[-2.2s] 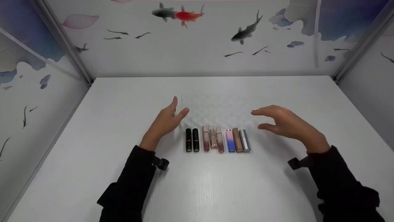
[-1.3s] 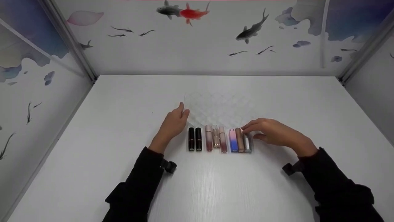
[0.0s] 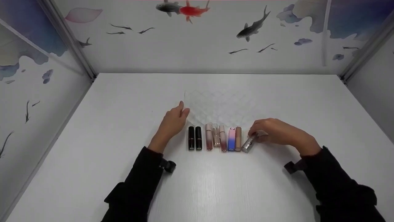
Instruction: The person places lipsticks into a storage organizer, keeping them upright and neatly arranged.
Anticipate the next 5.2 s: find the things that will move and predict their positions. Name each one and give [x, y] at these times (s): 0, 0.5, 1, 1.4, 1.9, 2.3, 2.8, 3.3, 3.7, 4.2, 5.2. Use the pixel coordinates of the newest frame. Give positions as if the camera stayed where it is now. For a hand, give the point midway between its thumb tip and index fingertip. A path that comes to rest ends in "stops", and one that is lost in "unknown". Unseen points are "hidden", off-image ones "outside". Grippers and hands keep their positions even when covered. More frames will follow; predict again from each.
silver lipstick tube: [249, 143] [250, 144] [246, 138] [241, 126] [233, 106] [223, 106] [222, 107] [220, 103] stops
left hand: [189, 106] [189, 106] [188, 106] [187, 104] [202, 94] [218, 106] [216, 108] [214, 106] [215, 107] [215, 104] [216, 109]
right hand: [256, 140] [256, 141] [254, 138] [250, 129] [242, 111] [233, 110] [231, 110] [231, 106] [232, 104] stops

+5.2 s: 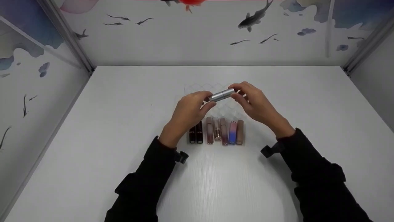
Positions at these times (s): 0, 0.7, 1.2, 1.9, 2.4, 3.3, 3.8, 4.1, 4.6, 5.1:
silver lipstick tube: [222, 95] [221, 95] [221, 95] [224, 99] [226, 101] [226, 100] [227, 102] [228, 103] [228, 103] [231, 100]
left hand: [217, 102] [215, 101] [215, 102] [222, 112] [227, 118] [228, 117] [229, 120] [230, 120] [230, 120] [222, 110]

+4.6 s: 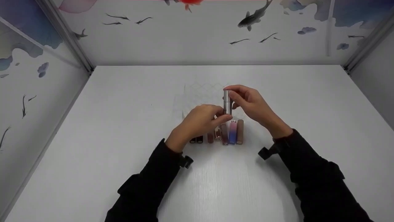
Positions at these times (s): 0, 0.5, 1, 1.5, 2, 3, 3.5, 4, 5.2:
silver lipstick tube: [228, 102] [231, 99] [243, 86] [251, 81] [258, 78] [255, 92] [253, 97] [252, 100] [252, 101]
left hand: [231, 120] [222, 109] [202, 98] [197, 99] stops
right hand: [230, 94] [234, 90] [248, 79] [257, 74] [262, 72] [258, 87] [257, 93] [257, 95] [254, 95]

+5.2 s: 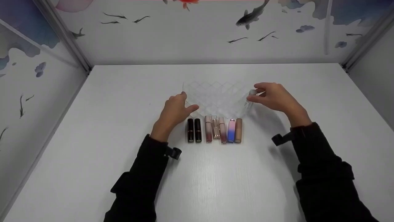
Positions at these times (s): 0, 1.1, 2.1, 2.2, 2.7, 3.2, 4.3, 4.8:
left hand: [195, 101] [195, 101] [193, 100] [191, 100] [194, 115] [196, 119] [194, 126] [190, 125]

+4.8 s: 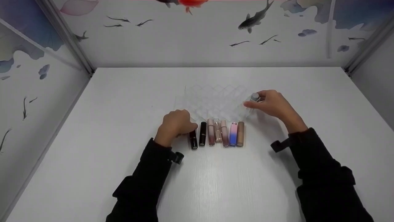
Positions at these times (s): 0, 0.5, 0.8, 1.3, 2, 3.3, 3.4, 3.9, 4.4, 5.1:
black lipstick with gold band: [193, 138] [193, 136] [197, 131] [201, 122] [203, 111] [216, 92] [216, 91] [216, 90] [218, 94] [221, 96]
left hand: [192, 128] [192, 126] [194, 122] [200, 117] [203, 105] [211, 91] [211, 91] [211, 90] [213, 92] [216, 93]
right hand: [252, 101] [252, 102] [252, 102] [252, 102] [252, 102] [252, 100] [251, 100] [248, 93] [231, 103] [230, 108]

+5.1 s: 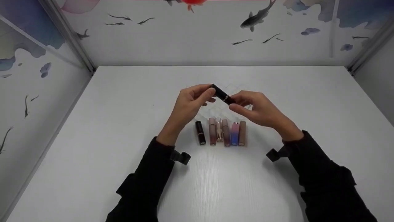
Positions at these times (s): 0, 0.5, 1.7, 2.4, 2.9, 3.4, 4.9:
black lipstick with gold band: [223, 95] [221, 98] [220, 106] [220, 105] [207, 88] [199, 84] [191, 90]
left hand: [218, 92] [218, 91] [224, 95] [224, 95] [209, 84] [201, 80] [194, 85]
right hand: [232, 107] [228, 113] [223, 124] [224, 121] [242, 91] [249, 96] [249, 101]

